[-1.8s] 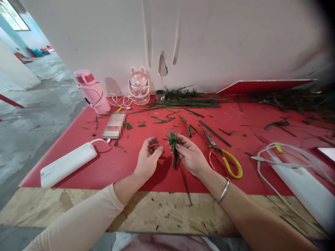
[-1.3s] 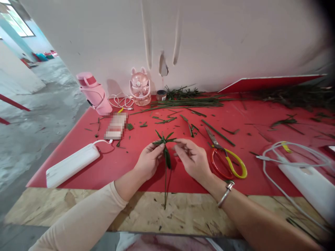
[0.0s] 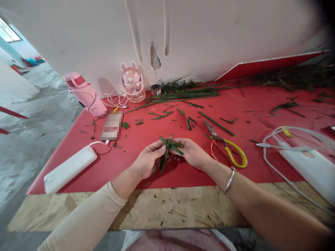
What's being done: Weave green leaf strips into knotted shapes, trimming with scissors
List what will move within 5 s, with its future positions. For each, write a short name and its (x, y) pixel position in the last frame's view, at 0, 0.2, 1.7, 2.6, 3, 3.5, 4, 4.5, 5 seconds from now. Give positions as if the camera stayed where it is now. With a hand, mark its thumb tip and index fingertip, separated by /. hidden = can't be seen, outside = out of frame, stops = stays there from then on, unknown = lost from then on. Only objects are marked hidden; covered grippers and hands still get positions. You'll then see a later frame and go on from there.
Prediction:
left hand: (168, 148)/(169, 141) (164, 144)/(164, 143) (163, 143)/(166, 145) (172, 149)/(171, 149) (169, 149)/(171, 148) (169, 148)/(169, 147) (167, 145)/(166, 146) (170, 147)/(170, 146) (168, 146)/(168, 143)
right hand: (167, 150)/(167, 151) (170, 144)/(171, 144) (164, 149)/(165, 153) (171, 146)/(170, 146) (171, 145)/(173, 149) (171, 142)/(172, 144) (177, 135)/(171, 136) (170, 140)/(171, 142) (168, 145)/(171, 145)

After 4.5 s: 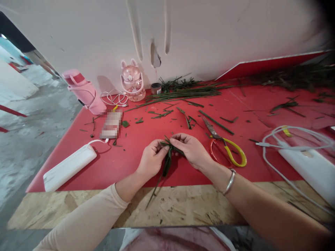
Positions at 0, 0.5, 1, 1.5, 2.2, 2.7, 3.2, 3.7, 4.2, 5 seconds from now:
woven green leaf figure with long stem: (170, 149) (169, 149) (169, 144) (172, 142) (177, 141) (175, 138) (172, 142) (167, 139) (160, 140) (166, 138)
left hand: (170, 146)/(170, 145) (168, 145)/(168, 142) (168, 138)/(167, 140) (170, 140)/(167, 137) (168, 138)/(162, 136) (157, 133)/(155, 126) (171, 141)/(171, 134) (167, 137)/(167, 136) (172, 140)/(173, 138) (174, 143)/(174, 151)
right hand: (170, 139)/(172, 141) (168, 144)/(171, 144) (171, 138)/(174, 139) (173, 137)/(171, 134) (175, 139)/(174, 135) (176, 135)/(178, 131) (173, 140)/(176, 133) (172, 140)/(169, 137) (174, 140)/(169, 139) (172, 142)/(170, 137)

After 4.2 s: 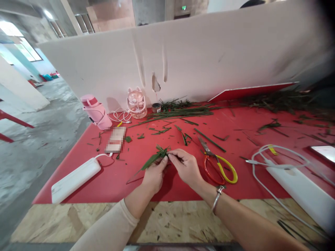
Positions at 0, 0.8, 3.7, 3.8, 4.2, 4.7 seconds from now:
woven green leaf figure with long stem: (159, 155) (164, 154) (169, 163) (169, 162) (162, 161) (162, 161)
left hand: (168, 156)/(170, 154) (170, 159)/(171, 166) unknown
right hand: (170, 156)/(166, 155) (169, 158)/(167, 153) (170, 158)/(172, 148) (171, 158)/(171, 148) (178, 139)/(178, 139) (189, 120)/(189, 117)

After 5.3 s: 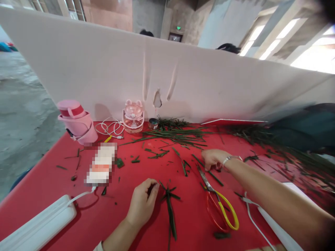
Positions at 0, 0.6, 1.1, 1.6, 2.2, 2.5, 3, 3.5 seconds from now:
woven green leaf figure with long stem: (169, 199) (169, 199) (169, 199) (168, 219) (168, 181) (168, 177) stops
broad green leaf strip: (209, 171) (168, 193) (163, 200) (172, 192) (195, 193) (159, 189) (166, 209) (168, 204)
left hand: (159, 184)/(161, 188) (157, 185)/(160, 184) (171, 195)/(169, 202) (169, 206)/(168, 197) (172, 203)/(169, 208) (175, 201)/(173, 204) (170, 208)/(173, 203) (179, 224)/(175, 226)
right hand: (209, 169)/(211, 167) (167, 196)/(168, 198) (171, 211)/(170, 207) (187, 205)/(184, 207) (211, 209)/(207, 209) (176, 205)/(178, 212) (173, 209)/(176, 220) (178, 208)/(179, 215)

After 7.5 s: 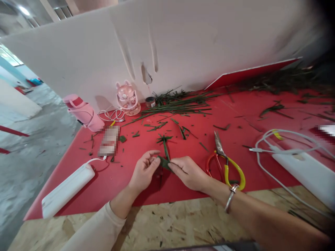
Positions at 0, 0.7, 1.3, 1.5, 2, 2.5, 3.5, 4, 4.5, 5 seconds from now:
broad green leaf strip: (164, 163) (171, 173) (171, 159) (168, 158) (164, 155) (165, 155) (162, 153) (161, 156) (162, 160) (164, 158)
left hand: (160, 159)/(161, 155) (167, 159)/(166, 168) (167, 160)/(168, 155) (172, 165)/(172, 160) (169, 163)/(168, 155) (168, 162)/(167, 155) (166, 160)/(168, 161) (165, 161)/(168, 165) (163, 158)/(166, 162) (164, 156)/(167, 153)
right hand: (168, 164)/(176, 176) (174, 165)/(169, 159) (170, 161)/(172, 155) (170, 160)/(170, 150) (169, 167)/(166, 151) (170, 167)/(166, 148) (169, 161)/(170, 164) (167, 162)/(171, 166) (167, 164)/(170, 166) (168, 165)/(171, 173)

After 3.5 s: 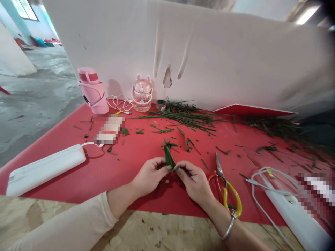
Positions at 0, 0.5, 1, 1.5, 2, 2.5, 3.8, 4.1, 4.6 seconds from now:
broad green leaf strip: (170, 158) (168, 161) (168, 165) (169, 164) (164, 166) (166, 165) (167, 157) (165, 158) (170, 162)
left hand: (175, 166)/(173, 168) (174, 167)/(174, 172) (171, 163)/(171, 169) (170, 162)/(172, 159) (165, 163)/(166, 158) (169, 166)/(171, 161) (171, 164)/(172, 166) (170, 161)/(170, 166) (172, 166)/(169, 170)
right hand: (176, 168)/(174, 171) (172, 168)/(174, 175) (171, 171)/(173, 174) (171, 172)/(173, 181) (169, 177)/(176, 187) (171, 175)/(175, 187) (168, 169)/(171, 182) (189, 175)/(188, 174) (226, 190)/(228, 177)

